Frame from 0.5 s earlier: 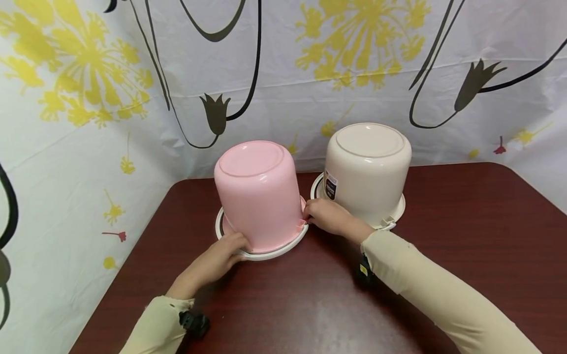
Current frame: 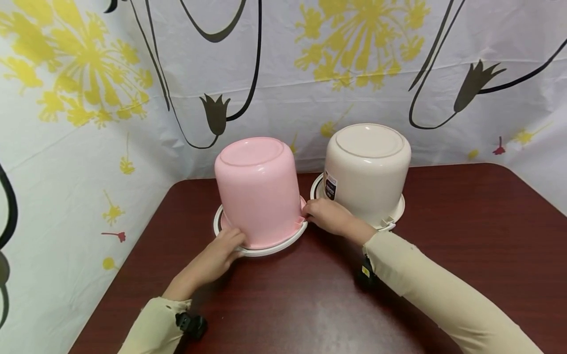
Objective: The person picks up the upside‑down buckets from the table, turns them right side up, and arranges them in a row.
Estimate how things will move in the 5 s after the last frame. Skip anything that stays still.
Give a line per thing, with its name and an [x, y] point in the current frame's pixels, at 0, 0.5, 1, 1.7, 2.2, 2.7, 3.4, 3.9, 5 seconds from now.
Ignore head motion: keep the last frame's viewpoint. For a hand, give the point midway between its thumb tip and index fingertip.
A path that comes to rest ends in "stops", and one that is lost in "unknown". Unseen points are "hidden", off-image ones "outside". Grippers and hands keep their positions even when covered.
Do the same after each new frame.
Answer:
pink plastic bucket: [259, 195] [259, 193] [256, 185] [255, 168] [255, 164] [259, 167] [262, 185] [254, 188] [247, 180]
left hand: [249, 252] [252, 250] [249, 243] [244, 228] [242, 220] [246, 212] [235, 194] [213, 183] [190, 168]
right hand: [312, 220] [314, 218] [314, 207] [315, 188] [319, 179] [323, 165] [307, 149] [298, 145] [306, 153]

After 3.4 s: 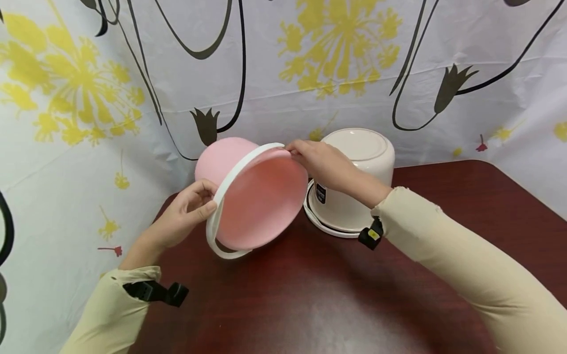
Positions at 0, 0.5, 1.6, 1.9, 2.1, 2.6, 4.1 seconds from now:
pink plastic bucket: [251, 191] [244, 195] [237, 187] [237, 186] [236, 184] [238, 187] [245, 204]
left hand: [225, 201] [203, 192] [180, 178] [180, 177] [179, 177] [181, 180] [187, 194]

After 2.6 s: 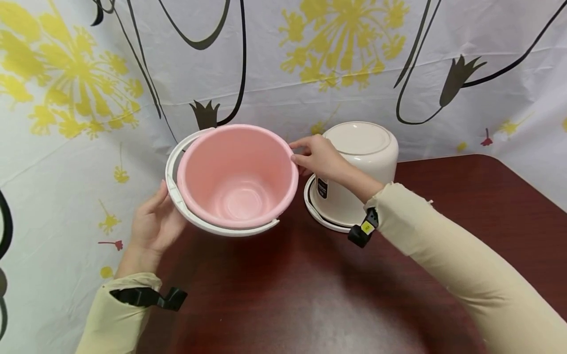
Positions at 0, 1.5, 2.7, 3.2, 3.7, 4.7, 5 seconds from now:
pink plastic bucket: [238, 183] [246, 199] stops
left hand: [180, 175] [187, 189] [189, 204] [197, 215] [207, 219] [206, 227] [210, 239]
right hand: [294, 153] [291, 156] [289, 156] [289, 156] [289, 157] [301, 157] [315, 169]

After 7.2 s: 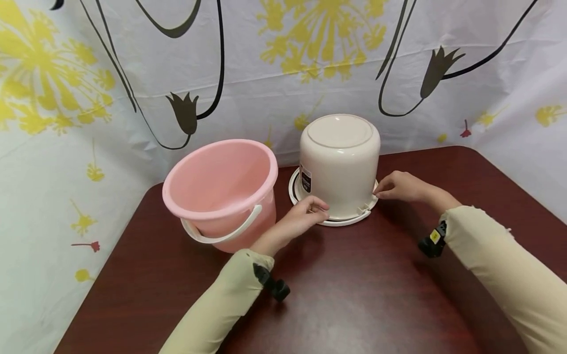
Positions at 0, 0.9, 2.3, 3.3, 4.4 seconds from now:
cream plastic bucket: [338, 168] [338, 168] [342, 161] [346, 151] [350, 151]
left hand: [334, 213] [326, 220] [333, 212] [341, 199] [351, 183]
right hand: [380, 196] [383, 193] [387, 188] [401, 176] [423, 135]

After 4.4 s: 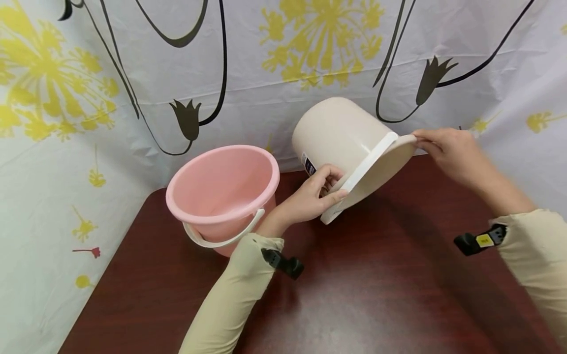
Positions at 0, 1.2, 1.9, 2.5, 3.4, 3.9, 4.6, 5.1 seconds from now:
cream plastic bucket: [350, 156] [362, 179] [359, 175] [366, 179] [366, 191] stops
left hand: [351, 187] [318, 177] [307, 168] [305, 167] [306, 174] [308, 170] [307, 175] [306, 190]
right hand: [420, 141] [410, 131] [420, 150] [427, 145] [418, 146] stops

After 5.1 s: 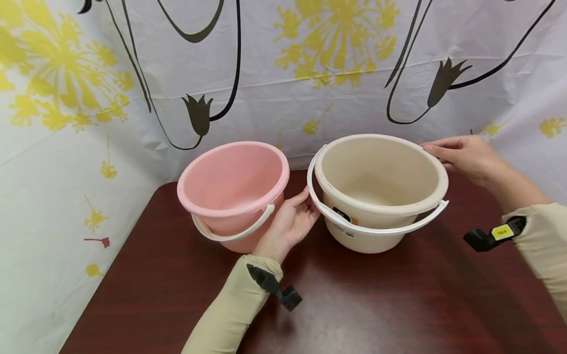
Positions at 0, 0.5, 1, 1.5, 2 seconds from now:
left hand: [316, 188] [319, 196] [320, 197] [318, 205] [312, 216]
right hand: [429, 149] [429, 149] [429, 149] [446, 151] [469, 167]

